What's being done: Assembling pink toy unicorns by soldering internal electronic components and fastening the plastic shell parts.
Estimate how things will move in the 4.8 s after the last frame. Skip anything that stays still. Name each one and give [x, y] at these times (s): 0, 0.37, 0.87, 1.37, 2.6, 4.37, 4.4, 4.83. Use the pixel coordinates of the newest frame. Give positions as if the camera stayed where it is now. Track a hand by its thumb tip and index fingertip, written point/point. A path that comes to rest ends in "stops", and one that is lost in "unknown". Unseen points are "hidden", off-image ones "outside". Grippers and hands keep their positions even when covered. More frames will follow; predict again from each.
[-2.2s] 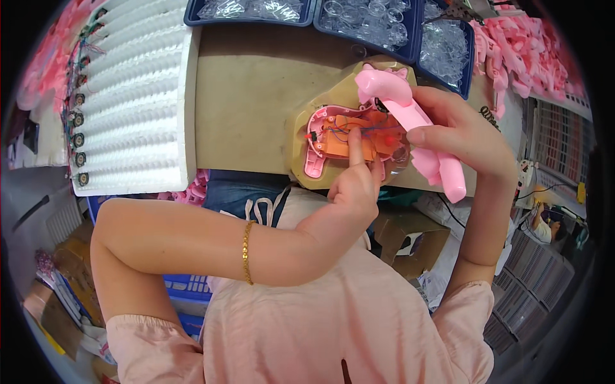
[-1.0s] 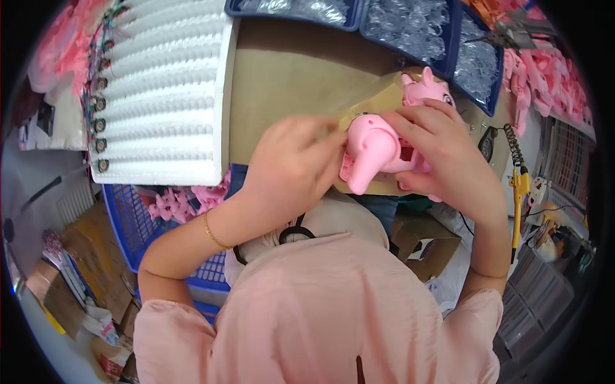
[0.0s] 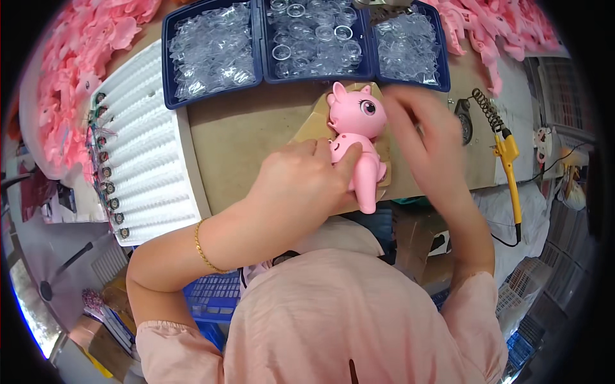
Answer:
pink toy unicorn body: [354, 149] [359, 143] [357, 148] [364, 141] [364, 148] [364, 150] [362, 148] [337, 163]
hanging pneumatic screwdriver: hidden hidden outside outside [458, 42] [490, 191] [489, 189] [512, 55]
left hand: [338, 198]/[350, 153] [351, 195]/[359, 156] [341, 188]/[359, 139] [379, 172]/[368, 118] [370, 170]/[370, 117] [341, 145]/[358, 108] [341, 145]/[356, 106] [243, 40]/[239, 32]
right hand: [384, 110]/[386, 99] [339, 86]/[346, 84] [411, 65]/[403, 71] unknown

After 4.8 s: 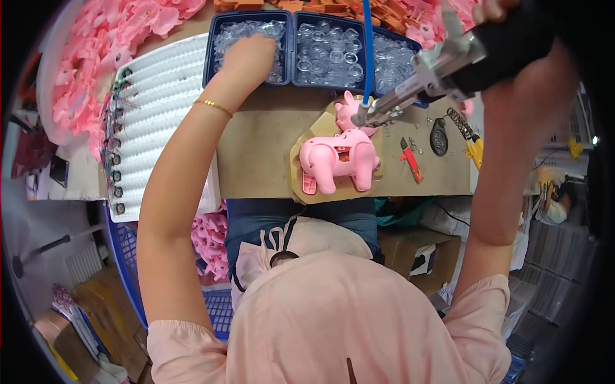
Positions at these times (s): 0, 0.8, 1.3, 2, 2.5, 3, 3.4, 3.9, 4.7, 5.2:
hanging pneumatic screwdriver: [461, 60] [451, 70] [436, 65] [472, 93] [436, 114] [424, 13] [405, 17] stops
small clear plastic piece: hidden hidden [281, 171] hidden hidden [289, 162] [356, 132] [367, 135] [345, 157] [358, 152]
small clear plastic piece: hidden hidden hidden hidden hidden hidden hidden hidden [250, 43] [349, 152]
left hand: [271, 53]/[268, 46] [258, 26]/[251, 31] [290, 174]/[295, 160] [320, 222]/[331, 179] [320, 218]/[330, 175] [280, 156]/[288, 148] [337, 125]/[340, 115] [257, 64]/[259, 50] [249, 47]/[247, 45] [333, 165]/[348, 141]
right hand: [541, 35]/[507, 12] [497, 15]/[470, 12] outside unknown

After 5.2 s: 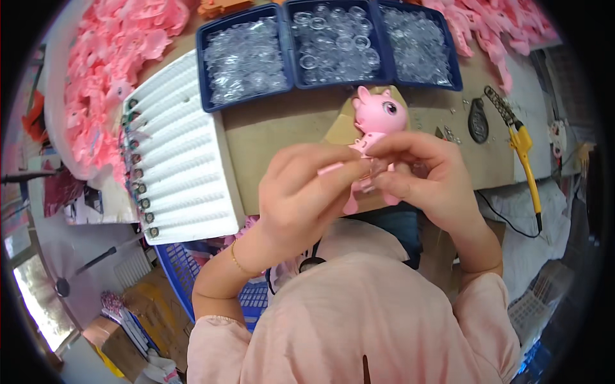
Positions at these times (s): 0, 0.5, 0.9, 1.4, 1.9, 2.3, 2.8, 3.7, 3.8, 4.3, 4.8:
pink toy unicorn body: [370, 146] [367, 157] [371, 152] [384, 148] [343, 200] [327, 190] [332, 187] [341, 209] [344, 217] [248, 272] hidden
small clear plastic piece: [377, 170] [364, 168] [345, 174] [319, 182] [292, 191] [275, 183] [267, 189] hidden hidden hidden hidden
thin metal pin: hidden hidden hidden [438, 164] [380, 230] [339, 226] hidden hidden hidden hidden hidden
left hand: [349, 186]/[361, 162] [346, 190]/[340, 147] [349, 192]/[358, 161] [369, 190]/[380, 147] [324, 224]/[350, 200] [329, 227]/[321, 176] [346, 250]/[321, 187] [338, 231]/[333, 191] [323, 242]/[340, 198] [205, 260]/[220, 234] [265, 263]/[262, 252]
right hand: [379, 182]/[365, 151] [371, 169]/[365, 162] [380, 193]/[376, 165] [441, 144]/[435, 129] [396, 232]/[391, 209] [347, 249]/[344, 220] [338, 240]/[332, 178] [423, 149]/[389, 154] [427, 270]/[383, 149] [454, 197]/[397, 156] [431, 201]/[432, 193]

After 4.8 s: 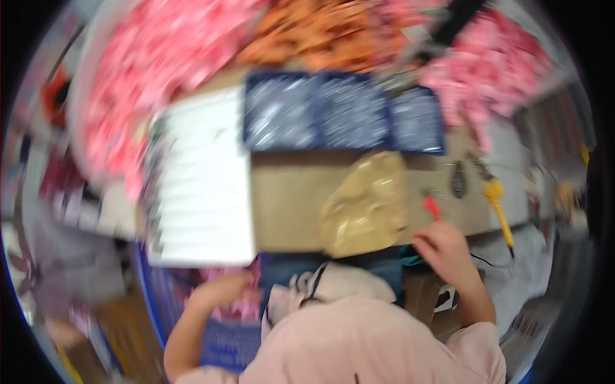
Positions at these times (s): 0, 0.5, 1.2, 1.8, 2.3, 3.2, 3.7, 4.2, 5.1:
pink unicorn shell half: hidden hidden [474, 65] [369, 202] [361, 195] stops
orange gearbox module: hidden hidden hidden [311, 209] [360, 212] [364, 214] [376, 239] [362, 205] [362, 205]
left hand: [258, 299]/[254, 289] [305, 112]/[301, 107] [283, 32]/[268, 30] [298, 210]/[314, 196] [348, 220]/[339, 192] [355, 208]/[353, 207] [350, 260]/[366, 229] [282, 216]/[280, 197] [129, 112]/[128, 106]
right hand: [418, 242]/[419, 236] [454, 87]/[451, 80] [491, 61]/[495, 60] [386, 216]/[393, 189] [395, 218]/[387, 190] [381, 235]/[384, 225] [391, 255]/[390, 224] [426, 207]/[426, 186] [251, 263]/[237, 237]

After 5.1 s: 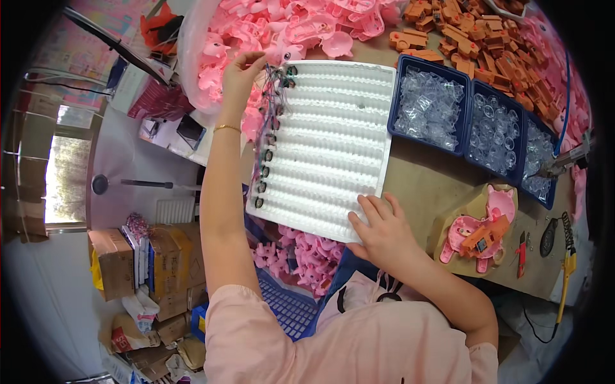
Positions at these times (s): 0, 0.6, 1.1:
small speaker with wires: [284, 73] [289, 79] [288, 94]
left hand: [265, 58]/[263, 53] [275, 68]/[275, 64] [287, 85]/[283, 85]
right hand: [355, 246]/[353, 216] [357, 191]/[362, 176] [292, 94]/[294, 91]

